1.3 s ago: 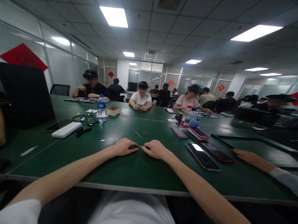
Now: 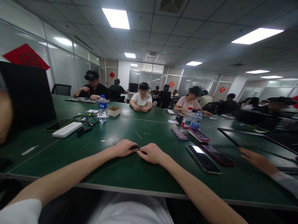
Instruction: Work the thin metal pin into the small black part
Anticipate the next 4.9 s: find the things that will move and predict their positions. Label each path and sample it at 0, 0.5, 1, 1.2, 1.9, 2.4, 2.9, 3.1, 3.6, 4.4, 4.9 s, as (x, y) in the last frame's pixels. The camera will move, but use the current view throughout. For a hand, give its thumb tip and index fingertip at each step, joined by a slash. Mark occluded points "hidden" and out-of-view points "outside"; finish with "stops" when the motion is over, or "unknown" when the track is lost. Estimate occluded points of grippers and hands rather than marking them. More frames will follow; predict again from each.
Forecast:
right hand: (138, 152)/(142, 154) (143, 148)/(147, 151) (142, 148)/(147, 151) (142, 148)/(147, 151) (142, 148)/(145, 151) (141, 148)/(146, 152) (140, 148)/(145, 151) (140, 147)/(144, 149) (141, 147)/(146, 150) (142, 148)/(146, 151) (138, 155)/(141, 156)

